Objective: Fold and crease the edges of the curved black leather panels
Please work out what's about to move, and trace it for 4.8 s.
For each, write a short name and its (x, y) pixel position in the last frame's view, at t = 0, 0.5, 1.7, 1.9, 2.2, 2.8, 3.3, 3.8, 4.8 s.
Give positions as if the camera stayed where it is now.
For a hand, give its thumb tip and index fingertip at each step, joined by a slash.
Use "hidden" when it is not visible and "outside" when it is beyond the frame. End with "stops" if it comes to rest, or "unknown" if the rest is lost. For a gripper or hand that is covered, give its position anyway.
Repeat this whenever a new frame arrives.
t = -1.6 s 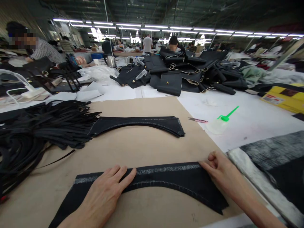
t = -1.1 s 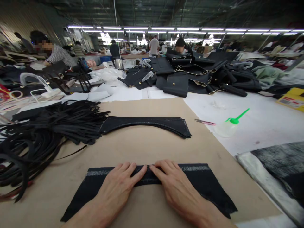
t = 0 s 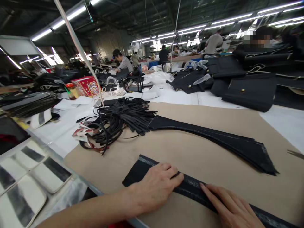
curved black leather panel: (196, 190) (188, 187) (185, 185) (185, 186) (185, 185) (184, 185) (181, 184) (179, 184) (194, 190)
left hand: (174, 184)/(184, 177) (138, 155)/(145, 156) (141, 155)/(146, 159) (141, 155)/(145, 162) (142, 163)/(145, 163) (149, 167)/(158, 167) (146, 168)/(160, 167) (153, 173)/(167, 170) (166, 180)/(181, 173)

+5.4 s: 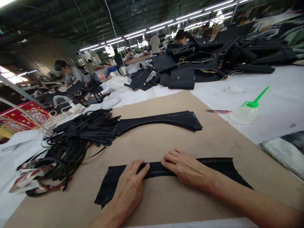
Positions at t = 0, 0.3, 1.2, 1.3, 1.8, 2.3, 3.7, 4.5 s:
curved black leather panel: (158, 169) (160, 169) (171, 168) (171, 168) (172, 168) (167, 170) (171, 170) (176, 170)
left hand: (137, 174)/(149, 165) (145, 171)/(157, 163) (153, 171)/(166, 164) (157, 171)/(169, 164) (166, 172)/(177, 163) (168, 171)/(180, 162) (187, 167)/(199, 161) (198, 165)/(211, 159)
right hand: (169, 167)/(165, 168) (169, 168)/(163, 167) (186, 167)/(179, 165) (186, 168)/(179, 165) (193, 162)/(183, 157) (204, 165)/(198, 165) (226, 166)/(211, 162) (235, 165)/(217, 160)

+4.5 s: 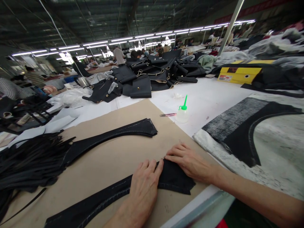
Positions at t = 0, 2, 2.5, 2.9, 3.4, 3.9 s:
curved black leather panel: (127, 186) (113, 195) (96, 151) (105, 137) (112, 135) (121, 132)
left hand: (152, 171)/(162, 161) outside (47, 171)/(44, 160) (65, 149)/(65, 141) unknown
right hand: (176, 160)/(165, 160) (169, 164)/(170, 163) (153, 129)/(152, 126) (145, 119)/(141, 117) (165, 136)/(159, 130) (250, 148)/(256, 136)

